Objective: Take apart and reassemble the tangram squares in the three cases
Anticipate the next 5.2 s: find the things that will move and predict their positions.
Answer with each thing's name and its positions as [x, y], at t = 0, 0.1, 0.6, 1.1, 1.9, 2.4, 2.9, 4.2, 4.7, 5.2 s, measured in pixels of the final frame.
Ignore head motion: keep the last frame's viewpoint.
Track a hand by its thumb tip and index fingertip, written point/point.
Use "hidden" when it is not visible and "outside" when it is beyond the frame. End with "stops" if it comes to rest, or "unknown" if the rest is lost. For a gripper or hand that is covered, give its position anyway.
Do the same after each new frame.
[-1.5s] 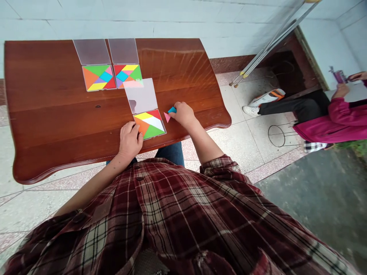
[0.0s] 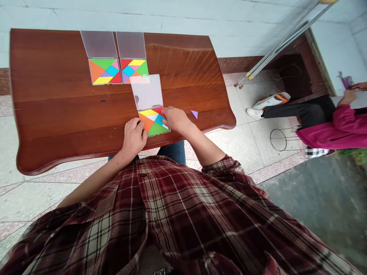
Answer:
purple triangle tangram piece: [195, 114] [195, 114] [195, 114] [195, 114] [194, 112] [194, 113] [179, 120] [162, 116] [157, 114] [159, 113]
right hand: [165, 119]/[163, 115] [167, 115]/[164, 114] [170, 115]/[165, 114] [163, 121]/[156, 117] [195, 115]/[194, 112] [195, 116]/[193, 114] [178, 117]/[176, 118] [161, 116]/[160, 118] [161, 116]/[161, 117] [164, 114]/[162, 115]

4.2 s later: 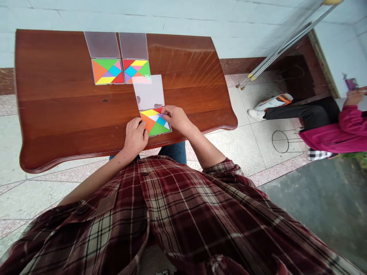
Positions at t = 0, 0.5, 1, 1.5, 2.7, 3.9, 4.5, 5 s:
purple triangle tangram piece: [163, 116] [158, 114] [160, 113] [160, 113] [156, 118] stops
right hand: [163, 116]/[161, 118] [163, 116]/[162, 117] [165, 114]/[164, 115] [166, 115]/[163, 115] [161, 118]/[157, 118] [168, 111]/[163, 111] [173, 118]/[170, 120] [169, 121]/[166, 125]

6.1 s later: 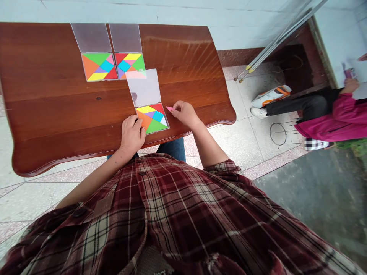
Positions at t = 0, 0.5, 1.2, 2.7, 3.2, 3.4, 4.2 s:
pink triangle tangram piece: [170, 109] [163, 120] stops
right hand: [171, 112]/[172, 113] [168, 121]/[166, 118] [169, 119]/[165, 119] [175, 108]/[171, 107] stops

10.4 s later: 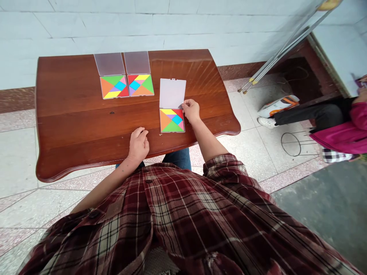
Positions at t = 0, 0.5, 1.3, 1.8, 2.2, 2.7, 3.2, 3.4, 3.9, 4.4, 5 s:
clear plastic tangram case: [172, 108] [172, 109] [171, 87] [167, 73] stops
clear plastic tangram case: [139, 74] [139, 74] [139, 74] [139, 74] [137, 75] [143, 86] [150, 117] stops
blue square tangram piece: [135, 86] [135, 86] [135, 86] [135, 86] [135, 86] [135, 86] [135, 86] [135, 86] [146, 130] stops
left hand: [145, 139]/[148, 133] [147, 140]/[150, 134] [147, 140]/[150, 135] [145, 140]/[149, 137] [146, 141]/[149, 137] [147, 140]/[150, 137] [142, 136]/[144, 131] [151, 140]/[144, 128] stops
right hand: [182, 105]/[183, 105] [174, 128]/[174, 124] [178, 108]/[174, 109] [170, 94]/[168, 97] [147, 99]/[145, 98] [153, 107]/[152, 108] [162, 138]/[162, 140] [164, 135]/[162, 137] [151, 134]/[149, 126] [149, 133]/[149, 126] [148, 135]/[147, 128]

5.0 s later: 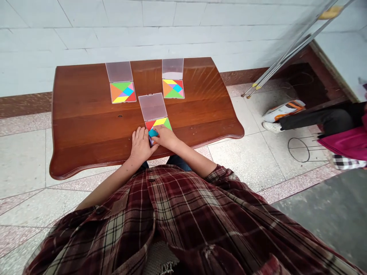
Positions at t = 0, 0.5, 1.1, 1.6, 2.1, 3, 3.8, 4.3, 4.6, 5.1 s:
blue square tangram piece: [153, 133] [153, 131] [181, 121] stops
purple triangle tangram piece: [151, 141] [151, 141] [151, 141] [152, 139] [153, 135] [152, 136] [174, 129] [187, 124] stops
right hand: [153, 138]/[152, 131] [157, 132]/[155, 130] [184, 121]/[184, 119] [149, 141]/[151, 139] [159, 133]/[159, 135] [153, 139]/[150, 137] [179, 122]/[179, 119] [158, 127]/[158, 122] stops

